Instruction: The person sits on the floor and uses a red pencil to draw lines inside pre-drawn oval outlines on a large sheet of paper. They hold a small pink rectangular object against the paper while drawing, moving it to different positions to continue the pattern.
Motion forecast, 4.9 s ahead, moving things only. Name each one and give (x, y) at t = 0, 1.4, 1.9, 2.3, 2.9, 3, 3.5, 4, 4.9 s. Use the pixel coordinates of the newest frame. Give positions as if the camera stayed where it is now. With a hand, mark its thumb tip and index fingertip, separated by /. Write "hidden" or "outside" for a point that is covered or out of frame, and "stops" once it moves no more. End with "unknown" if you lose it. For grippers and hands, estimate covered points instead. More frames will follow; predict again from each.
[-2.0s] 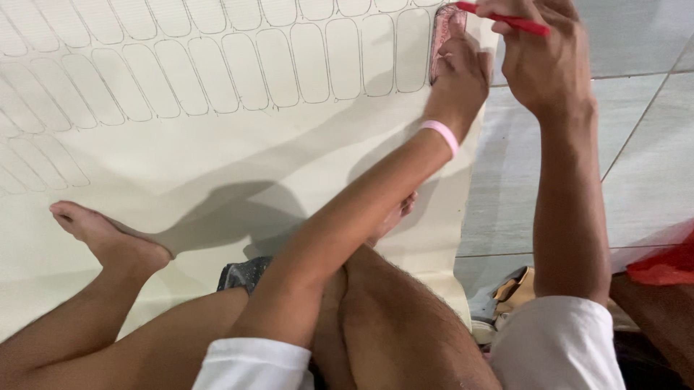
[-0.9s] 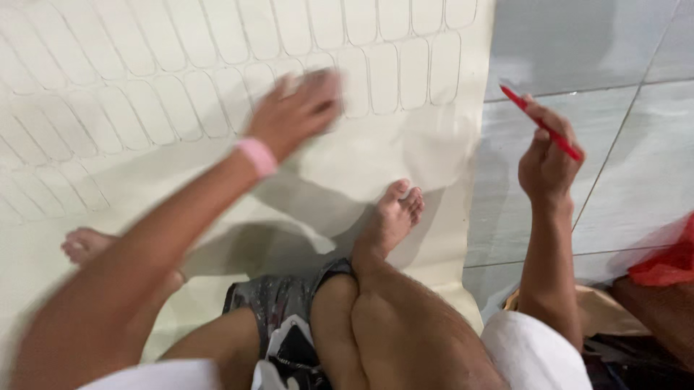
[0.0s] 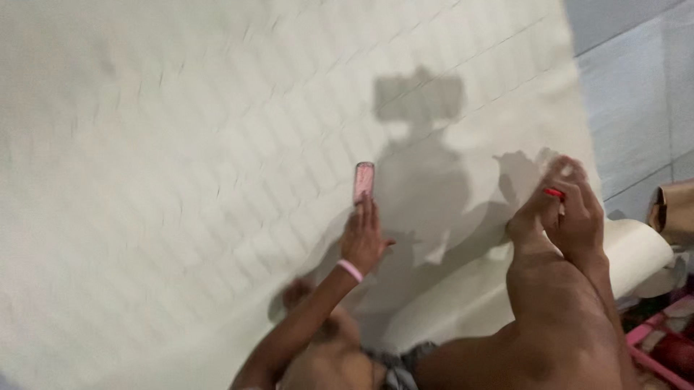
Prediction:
pink rounded rectangular template: (364, 183) (338, 192) (338, 191) (339, 189) (339, 185) (338, 185) (334, 188) (337, 189) (350, 190)
red pen: (554, 194) (354, 186) (354, 187) (354, 186) (354, 204) (352, 205) (338, 178) (369, 216) (389, 208)
left hand: (396, 238)/(374, 196) (321, 213)/(326, 197) (321, 210)/(326, 195) (340, 206)/(327, 192) (337, 200)/(335, 175) (336, 200)/(333, 174) (339, 202)/(343, 186) (334, 205)/(336, 198) (358, 200)/(349, 171)
right hand: (552, 189)/(553, 186) (354, 208)/(344, 179) (354, 206)/(344, 176) (355, 205)/(347, 175) (362, 204)/(349, 209) (360, 203)/(349, 210) (337, 176)/(330, 178) (369, 213)/(359, 211) (390, 206)/(383, 206)

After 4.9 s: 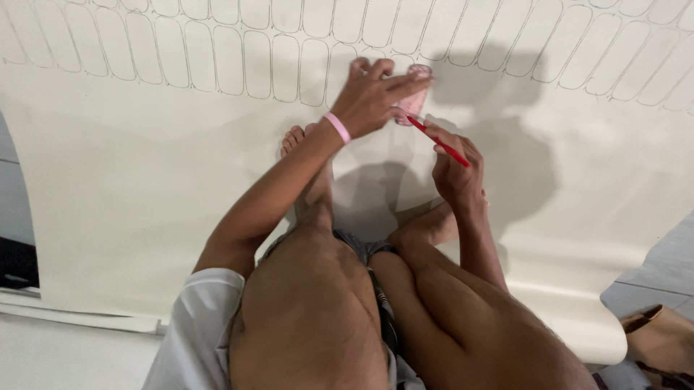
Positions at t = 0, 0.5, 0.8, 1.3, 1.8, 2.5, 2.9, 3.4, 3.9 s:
red pen: (438, 141) (452, 145) (457, 146) (462, 142) (447, 104) (442, 76) (460, 78) (415, 143) (417, 146)
left hand: (410, 113)/(431, 75) (413, 113)/(436, 68) (408, 115)/(433, 73) (408, 115)/(425, 81) (415, 111)/(431, 95) (412, 110)/(435, 97) (412, 110)/(423, 100) (399, 105)/(415, 86) (402, 112)/(414, 87)
right hand: (440, 140)/(435, 135) (452, 143)/(447, 134) (457, 143)/(451, 136) (465, 138)/(456, 132) (447, 108)/(437, 108) (437, 79)/(431, 78) (459, 83)/(452, 71) (415, 147)/(414, 140) (420, 150)/(417, 142)

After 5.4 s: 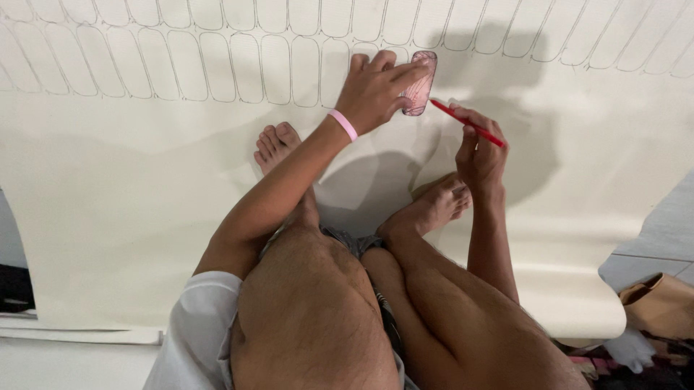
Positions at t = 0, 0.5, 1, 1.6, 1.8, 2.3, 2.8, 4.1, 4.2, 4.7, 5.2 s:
pink rounded rectangular template: (419, 83) (423, 76) (418, 78) (418, 82) (419, 82) (416, 82) (441, 89) (437, 82) (440, 81) (438, 86) (440, 78)
red pen: (466, 122) (422, 101) (463, 68) (460, 77) (451, 103) (431, 134) (479, 133) (491, 101) (452, 101) (466, 67) (471, 111)
left hand: (407, 99)/(429, 67) (416, 97)/(433, 83) (425, 100)/(431, 83) (398, 95)/(407, 83) (397, 94)/(408, 84) (405, 103)/(418, 68) (431, 112)/(445, 77) (431, 99)/(438, 89) (432, 100)/(442, 89) (431, 107)/(443, 92) (428, 93)/(439, 74)
right hand: (471, 117)/(461, 110) (423, 111)/(414, 109) (460, 70)/(453, 58) (466, 84)/(455, 71) (453, 108)/(444, 88) (437, 133)/(424, 122) (479, 128)/(470, 121) (484, 105)/(474, 99) (447, 114)/(439, 112) (465, 68)/(455, 73) (474, 112)/(466, 96)

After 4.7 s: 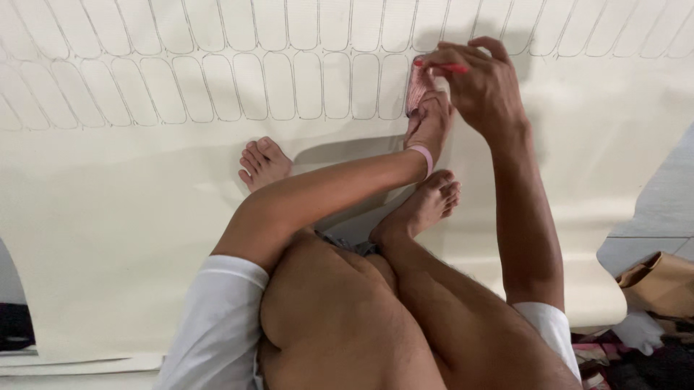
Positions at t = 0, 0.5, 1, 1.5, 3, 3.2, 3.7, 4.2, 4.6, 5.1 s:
pink rounded rectangular template: (419, 87) (419, 79) (418, 86) (445, 99) (425, 82) (425, 80) (428, 76) (428, 75) (422, 74) (423, 83)
red pen: (442, 66) (452, 108) (435, 137) (495, 139) (443, 96) (442, 91) (480, 87) (449, 93) (477, 71) (436, 137)
left hand: (414, 108)/(424, 93) (409, 94)/(418, 75) (401, 98)/(415, 76) (422, 105)/(444, 91) (408, 102)/(418, 79) (413, 98)/(423, 73) (423, 92)/(436, 59) (423, 94)/(434, 65) (435, 99)/(432, 85) (405, 100)/(423, 94)
right hand: (441, 67)/(432, 73) (456, 109)/(446, 95) (439, 136)/(428, 129) (498, 137)/(488, 129) (421, 114)/(441, 75) (420, 112)/(441, 74) (481, 79)/(477, 55) (444, 93)/(434, 86) (471, 74)/(465, 60) (438, 140)/(431, 131)

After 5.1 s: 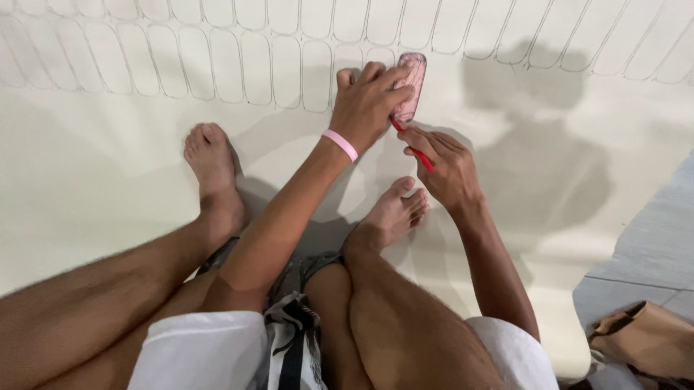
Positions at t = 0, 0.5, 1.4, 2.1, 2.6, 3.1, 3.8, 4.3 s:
pink rounded rectangular template: (408, 88) (406, 87) (436, 92) (435, 89) (437, 83) (435, 92) stops
red pen: (412, 145) (470, 147) (487, 146) (452, 93) (485, 89) (438, 149) (461, 134) (465, 114)
left hand: (388, 103)/(407, 99) (397, 108)/(417, 72) (424, 106)/(441, 82) (429, 110)/(446, 95) (439, 109)/(441, 96) (414, 97)/(429, 86) (417, 106)/(425, 91) (413, 100)/(433, 87)
right hand: (416, 149)/(407, 137) (467, 142)/(461, 133) (488, 141)/(481, 130) (447, 91)/(440, 96) (484, 94)/(475, 82) (437, 150)/(434, 142) (450, 124)/(447, 115) (462, 116)/(457, 109)

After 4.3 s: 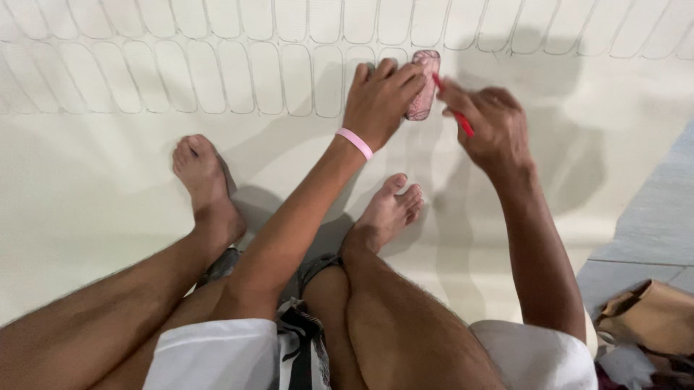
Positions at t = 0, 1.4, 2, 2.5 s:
pink rounded rectangular template: (422, 85) (386, 98) (402, 112) (362, 113)
red pen: (453, 105) (427, 116) (420, 165) (405, 124)
left hand: (401, 95)/(420, 81) (381, 95)/(386, 93) (388, 113)/(390, 114) (352, 118)/(368, 106)
right hand: (451, 108)/(446, 101) (425, 118)/(419, 113) (421, 162)/(416, 151) (402, 125)/(411, 117)

